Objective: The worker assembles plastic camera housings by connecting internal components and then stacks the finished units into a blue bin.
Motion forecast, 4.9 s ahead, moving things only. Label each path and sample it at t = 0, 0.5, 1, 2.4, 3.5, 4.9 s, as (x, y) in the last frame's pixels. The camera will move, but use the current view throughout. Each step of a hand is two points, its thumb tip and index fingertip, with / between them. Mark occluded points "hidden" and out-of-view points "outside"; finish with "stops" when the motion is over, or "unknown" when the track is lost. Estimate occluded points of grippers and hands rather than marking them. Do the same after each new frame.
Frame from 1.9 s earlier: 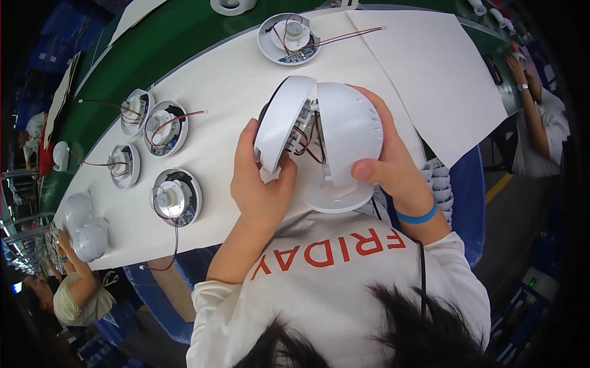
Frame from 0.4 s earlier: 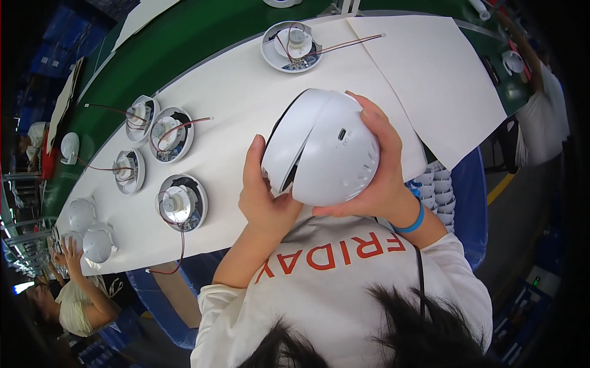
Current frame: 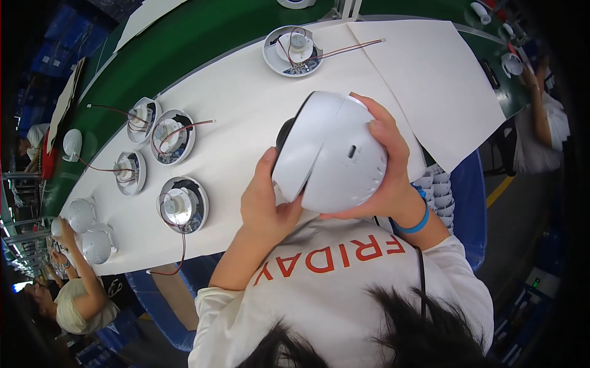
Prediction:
white camera front half with electronics: (297, 145) (287, 137) hidden hidden hidden hidden
white dome rear housing with stand: (347, 161) (328, 157) (298, 127) hidden hidden hidden
row of nested white housing shells: (435, 174) (435, 174) (435, 174) (435, 174) (449, 201) (511, 98)
left hand: (305, 189)/(268, 145) (343, 215)/(269, 127) (305, 168)/(262, 106) unknown
right hand: (327, 212)/(365, 122) (309, 202)/(360, 124) (312, 190)/(313, 77) (442, 249)/(447, 253) (440, 230)/(441, 237) (530, 139)/(528, 135)

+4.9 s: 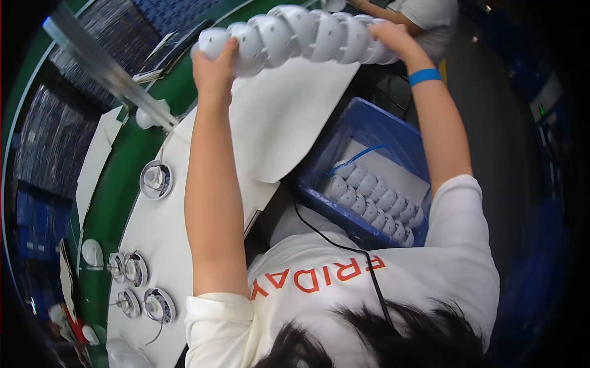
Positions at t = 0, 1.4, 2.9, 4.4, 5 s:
row of nested white housing shells: (300, 37) (224, 72) stops
row of nested white housing shells: (380, 190) (380, 190) (375, 194) (407, 149) (404, 150)
left hand: (235, 41)/(219, 45) (401, 35)/(401, 40) (358, 179)/(349, 170) (391, 140)/(383, 119) (397, 143)/(388, 118)
right hand: (369, 34)/(370, 34) (500, 109)/(501, 97) (401, 215)/(412, 214) (428, 190)/(441, 186) (426, 178)/(425, 175)

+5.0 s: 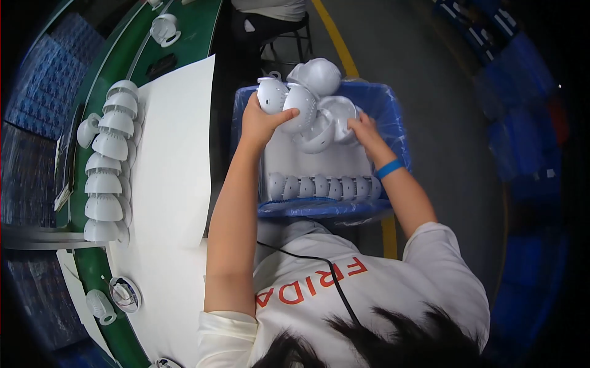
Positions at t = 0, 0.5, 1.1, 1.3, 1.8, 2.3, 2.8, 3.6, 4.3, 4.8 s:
row of nested white housing shells: (309, 112) (300, 133) (173, 73) (145, 128) (153, 133) (139, 127) stops
row of nested white housing shells: (323, 188) (323, 188) (323, 188) (323, 188) (323, 188) (323, 188) (320, 189) (318, 184) (307, 126) (280, 65)
left hand: (296, 113)/(272, 94) (287, 129)/(265, 115) (141, 79)/(132, 86) (119, 139)/(118, 150) (129, 166)/(117, 172) (285, 120)/(277, 122) (297, 189)/(282, 183) (292, 189)/(285, 190) (275, 148)/(269, 149) (244, 115)/(240, 119)
right hand: (349, 122)/(347, 118) (337, 130)/(335, 135) (205, 24)/(202, 30) (144, 93)/(150, 90) (147, 82)/(148, 76) (371, 138)/(376, 131) (354, 186)/(364, 177) (355, 178)/(360, 167) (357, 104)/(355, 85) (347, 5)/outside

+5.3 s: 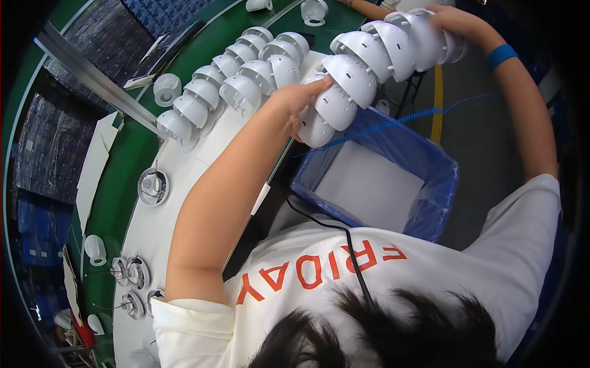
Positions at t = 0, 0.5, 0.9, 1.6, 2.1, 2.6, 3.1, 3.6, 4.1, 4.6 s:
row of nested white housing shells: (373, 55) (371, 52) (309, 79) (290, 105) stops
white camera front half with electronics: (153, 187) (153, 187) (153, 187) (153, 187) (153, 187) (153, 187) (153, 187) (153, 187) (153, 187) (163, 194)
left hand: (331, 78)/(326, 97) (332, 74)/(333, 90) (264, 115)/(273, 130) (244, 124)/(253, 133) (219, 127)/(221, 128) (195, 131)/(187, 128) (206, 95)/(196, 77) (79, 132)/(76, 113) (123, 184)/(124, 184) (151, 178)/(159, 182)
right hand: (436, 28)/(434, 27) (436, 22)/(436, 25) (360, 33)/(355, 34) (320, 61)/(319, 62) (322, 42)/(317, 31) (366, 64)/(375, 57) (420, 120)/(422, 120) (373, 92)/(373, 90) (388, 86)/(387, 89) (417, 94)/(413, 95)

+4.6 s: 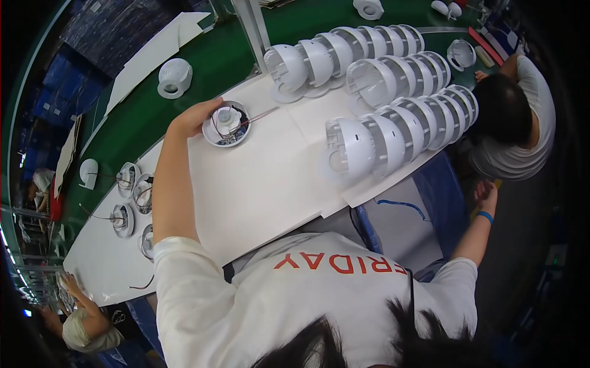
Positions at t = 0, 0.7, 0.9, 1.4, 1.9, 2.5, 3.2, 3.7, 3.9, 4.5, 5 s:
white camera front half with electronics: (226, 124) (187, 162) stops
white dome rear housing with stand: hidden hidden hidden (491, 79) (482, 70) (496, 102) (262, 163) (248, 186) (239, 198) (226, 192) (215, 184)
left hand: (220, 100)/(226, 107) (177, 137)/(179, 142) (155, 110)/(158, 110) outside (439, 31)/(438, 28) (427, 40)/(424, 34) (239, 165)/(247, 125) (207, 190)/(200, 165) (195, 154)/(177, 137) (195, 159)/(191, 156) (217, 179)/(211, 175)
right hand: (490, 182)/(486, 179) (487, 184)/(482, 181) (497, 180)/(497, 175) (483, 119)/(485, 113) (464, 92)/(476, 90) (481, 117)/(484, 116) (261, 198)/(250, 180) (278, 198)/(261, 154) (277, 224)/(256, 168) (262, 219)/(263, 149) (259, 176)/(241, 155)

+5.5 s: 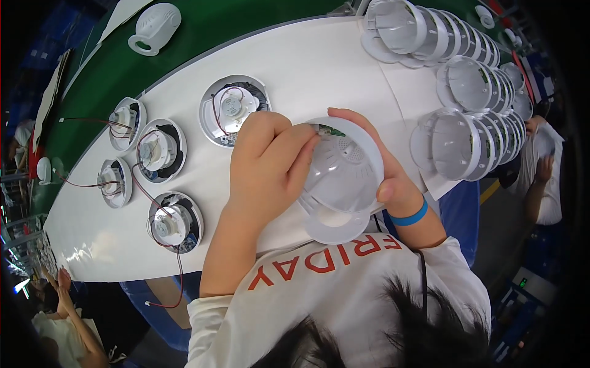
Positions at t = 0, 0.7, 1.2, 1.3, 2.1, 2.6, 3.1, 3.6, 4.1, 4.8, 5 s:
white camera front half with electronics: (235, 110) (235, 110) (235, 110) (235, 110) (253, 101) (286, 115) (298, 130) (296, 131) (300, 138) (305, 143) (307, 142)
white dome rear housing with stand: (339, 170) (338, 170) (339, 173) (340, 174) (362, 153) (376, 131) (360, 153) (353, 166) (355, 173) stops
left hand: (310, 143)/(307, 136) (306, 151)/(310, 139) (314, 150)/(313, 143) (317, 149)/(314, 143) (252, 127)/(232, 95) (270, 157)/(230, 114) (279, 177)/(248, 136) (282, 177)/(235, 140) (288, 175)/(239, 144) (288, 178)/(254, 155) (290, 180)/(258, 151)
right hand: (381, 193)/(330, 110) (366, 196)/(334, 109) (364, 200)/(332, 115) (363, 200)/(335, 113) (353, 212)/(383, 108) (374, 162)/(383, 82) (318, 221)/(386, 110) (306, 218)/(388, 149) (306, 206)/(402, 163) (313, 219)/(396, 166) (313, 224)/(392, 156)

